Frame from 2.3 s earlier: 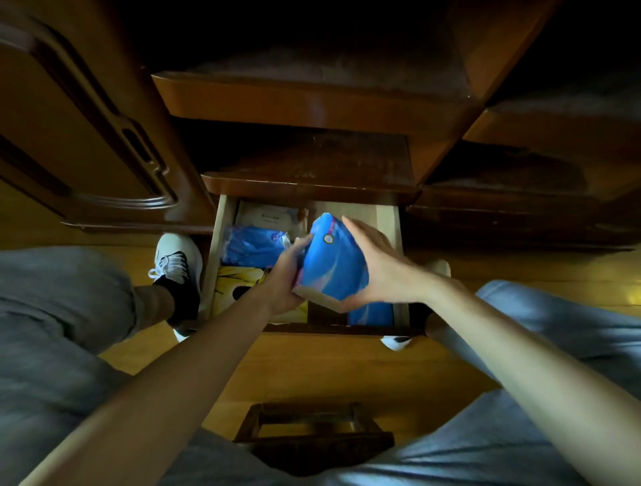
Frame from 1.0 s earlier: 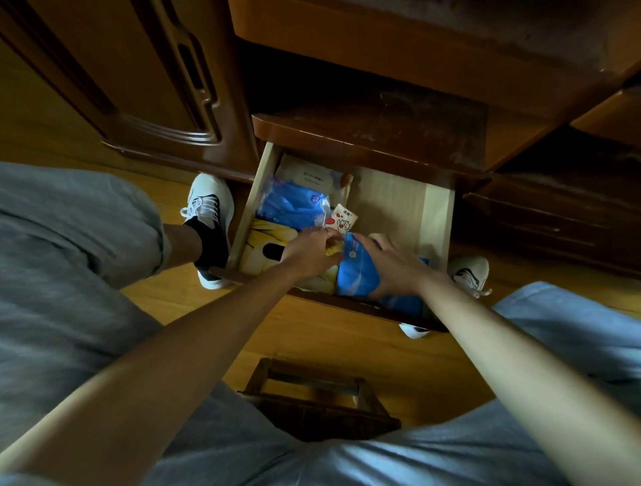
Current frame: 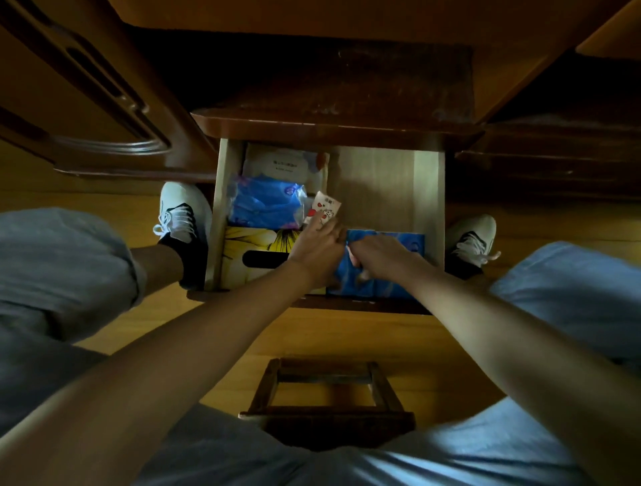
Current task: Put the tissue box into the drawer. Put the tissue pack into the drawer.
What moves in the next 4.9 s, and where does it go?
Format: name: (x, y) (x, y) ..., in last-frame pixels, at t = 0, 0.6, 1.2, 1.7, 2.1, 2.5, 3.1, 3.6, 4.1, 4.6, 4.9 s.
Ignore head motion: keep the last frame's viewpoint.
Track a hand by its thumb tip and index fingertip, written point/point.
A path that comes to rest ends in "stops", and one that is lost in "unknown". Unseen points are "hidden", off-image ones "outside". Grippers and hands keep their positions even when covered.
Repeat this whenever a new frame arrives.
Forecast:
small cartoon-print tissue pack: (324, 208) (320, 212) (310, 213) (316, 216) stops
flat light-blue wipes pack: hidden hidden hidden hidden hidden hidden hidden outside hidden hidden (368, 57)
left hand: (341, 281)/(340, 230) (287, 234)/(277, 204) (285, 235)/(273, 207) (283, 188)/(278, 157) unknown
right hand: (361, 279)/(358, 263) (331, 207)/(339, 189) (309, 218)/(301, 199) (318, 175)/(310, 153) unknown

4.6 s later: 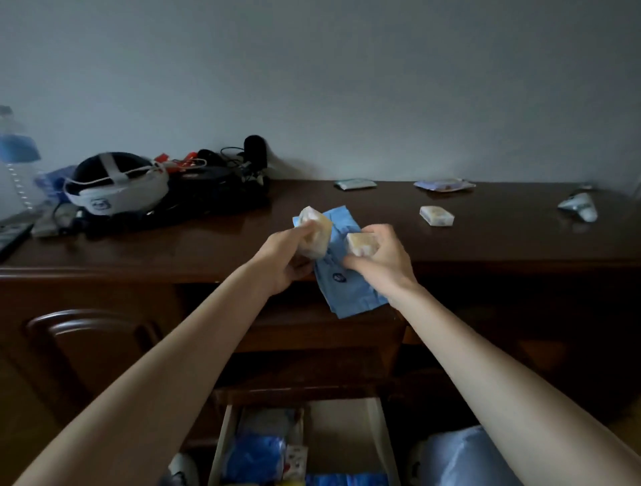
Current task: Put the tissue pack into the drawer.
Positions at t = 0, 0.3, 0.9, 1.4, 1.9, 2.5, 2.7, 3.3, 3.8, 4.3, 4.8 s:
flat light-blue wipes pack: (343, 269) (295, 379) outside (256, 480) (293, 474) (346, 432) (335, 428) (330, 420) stops
small cream pocket tissue pack: (363, 243) (334, 350) (273, 463) (274, 461) (251, 455) (248, 467) (265, 473) (260, 462) (269, 446) (326, 423) (316, 458)
small cream pocket tissue pack: (314, 231) (290, 343) (259, 477) (264, 450) (244, 447) (241, 455) (259, 459) (255, 451) (255, 459) (324, 432) (316, 466)
left hand: (320, 226)/(319, 236) (292, 339)/(292, 354) (242, 436)/(261, 452) (264, 450)/(267, 464) (246, 447)/(245, 464) (245, 452)/(236, 458) (263, 460)/(252, 460) (259, 458)/(246, 460) (267, 468)/(253, 449) (287, 462)/(276, 436) outside/(265, 464)
right hand: (339, 259)/(359, 235) (316, 373)/(326, 330) (270, 467)/(272, 427) (268, 467)/(276, 426) (308, 475)/(312, 465) (369, 424)/(374, 414) (359, 432)/(363, 409) (287, 469)/(296, 464) (289, 463)/(300, 453) (331, 424)/(333, 405) (322, 456)/(319, 448)

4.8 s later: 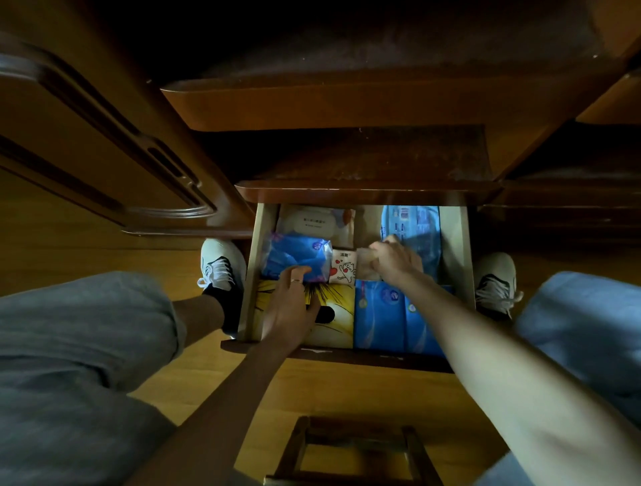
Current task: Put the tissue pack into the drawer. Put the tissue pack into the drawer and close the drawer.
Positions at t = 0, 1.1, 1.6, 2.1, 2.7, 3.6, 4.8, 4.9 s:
beige wipes pack with white lid: (316, 222) (316, 222) (316, 222) (313, 220) (418, 242) stops
left hand: (314, 296)/(308, 268) (332, 271)/(333, 251) (349, 262)/(341, 246) (316, 255)/(312, 236) (342, 265)/(339, 241) (323, 258)/(312, 234) outside outside
right hand: (376, 261)/(373, 253) (373, 270)/(371, 278) (358, 252)/(366, 248) (336, 216)/(337, 215) (417, 260)/(416, 261) (390, 265)/(399, 269) unknown

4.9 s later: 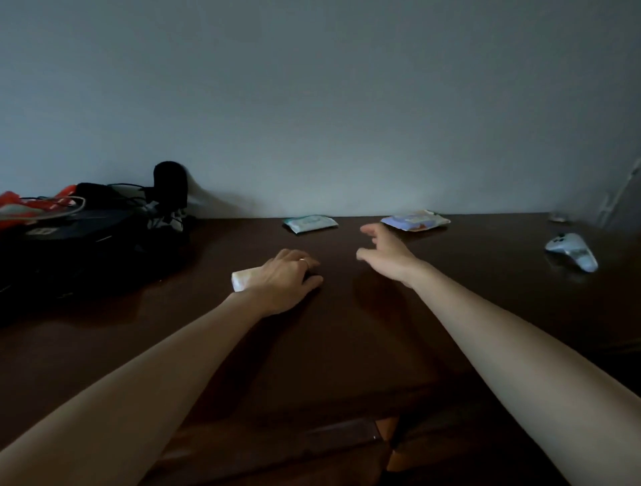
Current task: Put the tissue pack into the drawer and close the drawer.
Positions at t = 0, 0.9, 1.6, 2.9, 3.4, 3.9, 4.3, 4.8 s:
white and cream pocket tissue pack: (246, 279) hidden (316, 251) outside outside outside outside outside
white and teal wipes packet: (309, 223) (386, 189) (388, 223) outside outside outside outside outside
purple and peach wipes packet: (415, 220) (415, 220) (387, 236) outside outside outside outside outside
left hand: (322, 277)/(319, 261) (305, 238)/(282, 232) (329, 259)/(313, 244) outside outside outside outside outside
right hand: (357, 254)/(360, 229) (392, 204)/(402, 192) (405, 238)/(403, 223) outside outside outside outside outside

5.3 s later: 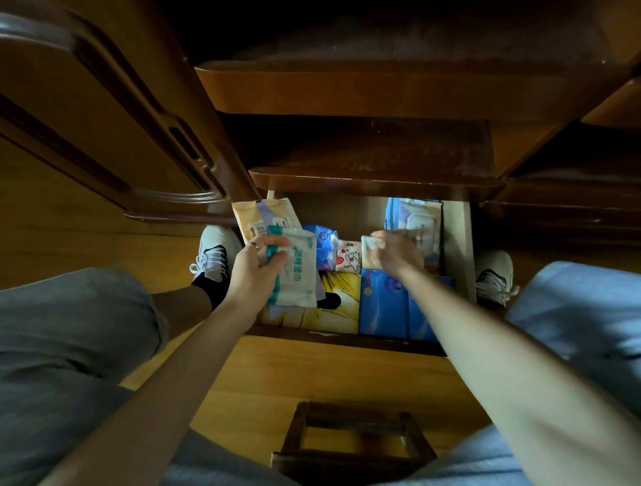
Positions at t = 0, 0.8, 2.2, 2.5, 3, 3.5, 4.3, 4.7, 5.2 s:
white and cream pocket tissue pack: (374, 253) hidden (387, 247) stops
white and teal wipes packet: (292, 267) (341, 280) (432, 223) (427, 226) (429, 226) (451, 243) stops
purple and peach wipes packet: (269, 226) (332, 228) (416, 212) (416, 211) (415, 212) (425, 222) (425, 222) (425, 222) hidden
wooden drawer: (361, 273) (361, 273) (361, 273) (361, 273) (361, 273) (361, 273) (363, 265) (363, 239) (365, 217)
left hand: (283, 251)/(285, 245) (322, 230)/(301, 206) (336, 296)/(331, 262) (335, 293)/(332, 261) (338, 289)/(329, 260) (326, 270)/(310, 250) (303, 325)/(313, 313) (303, 287)/(320, 268) (312, 270)/(316, 252)
right hand: (379, 245)/(375, 236) (355, 253)/(355, 240) (419, 233)/(440, 209) (395, 240)/(410, 205) (398, 239)/(426, 207) (409, 260)/(423, 229) (436, 334)/(438, 330) (421, 303)/(428, 291) (425, 278)/(430, 264)

